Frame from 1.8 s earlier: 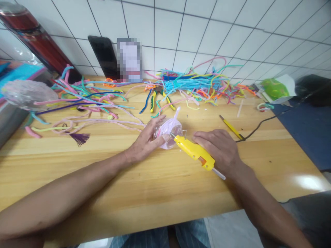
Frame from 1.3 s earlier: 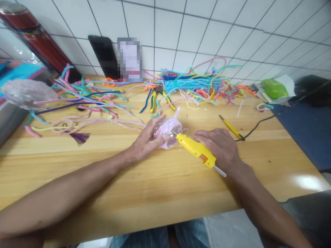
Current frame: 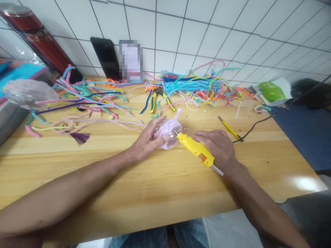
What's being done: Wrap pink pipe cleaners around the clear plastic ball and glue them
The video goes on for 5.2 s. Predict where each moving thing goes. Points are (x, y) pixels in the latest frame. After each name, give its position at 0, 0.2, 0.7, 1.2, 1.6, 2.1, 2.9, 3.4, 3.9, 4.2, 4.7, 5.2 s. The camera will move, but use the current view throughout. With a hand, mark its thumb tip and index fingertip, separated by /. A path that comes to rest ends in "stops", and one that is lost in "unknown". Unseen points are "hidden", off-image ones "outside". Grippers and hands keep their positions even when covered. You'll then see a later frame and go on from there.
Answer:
yellow hot glue gun: (197, 149) (195, 152) (197, 150) (196, 151) (196, 152) (197, 151) (197, 150) (197, 151) (197, 152) (198, 152) (198, 153) (206, 149)

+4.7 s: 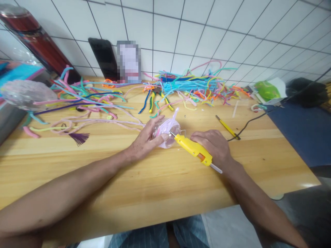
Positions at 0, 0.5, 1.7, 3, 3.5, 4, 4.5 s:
yellow hot glue gun: (194, 150) (202, 146) hidden (244, 126) stops
left hand: (167, 136)/(165, 117) (167, 136)/(165, 117) (167, 141)/(168, 121) (169, 144)/(170, 122) (169, 143)/(171, 122) (169, 143)/(171, 122) (168, 142)/(168, 121)
right hand: (195, 148)/(188, 139) (199, 143)/(193, 139) unknown

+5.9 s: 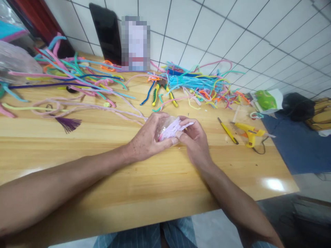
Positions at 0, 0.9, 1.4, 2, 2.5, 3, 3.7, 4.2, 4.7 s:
left hand: (175, 140)/(171, 118) (175, 141)/(175, 121) (172, 142)/(176, 121) (173, 143)/(176, 122) (173, 143)/(174, 121) (170, 141)/(174, 121) (171, 142)/(175, 121) (172, 144)/(176, 119) (172, 144)/(178, 119)
right hand: (175, 133)/(181, 126) (178, 132)/(182, 133) (179, 133)/(183, 133) (178, 133)/(183, 133) (176, 135)/(181, 133) (180, 131)/(183, 132) (179, 131)/(184, 127) (180, 131)/(182, 122) (179, 132)/(180, 119)

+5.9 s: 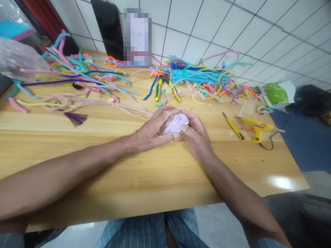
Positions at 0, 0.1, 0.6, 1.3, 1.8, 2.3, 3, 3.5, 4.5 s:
right hand: (180, 126)/(181, 113) (180, 126)/(182, 113) (180, 127)/(185, 115) (185, 127)/(186, 129) (183, 126)/(187, 123) (182, 126)/(182, 115) stops

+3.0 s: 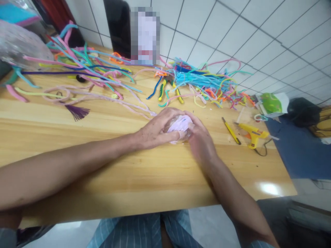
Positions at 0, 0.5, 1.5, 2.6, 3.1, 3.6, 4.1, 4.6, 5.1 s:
left hand: (181, 135)/(187, 117) (184, 136)/(190, 117) (179, 140)/(188, 117) (173, 141)/(188, 115) (177, 144)/(186, 114) (177, 141)/(187, 114) (178, 142)/(187, 116) (178, 139)/(186, 117) (178, 138)/(186, 116)
right hand: (186, 123)/(184, 113) (186, 123)/(183, 112) (185, 127)/(184, 114) (186, 126)/(185, 113) (183, 131)/(183, 113) stops

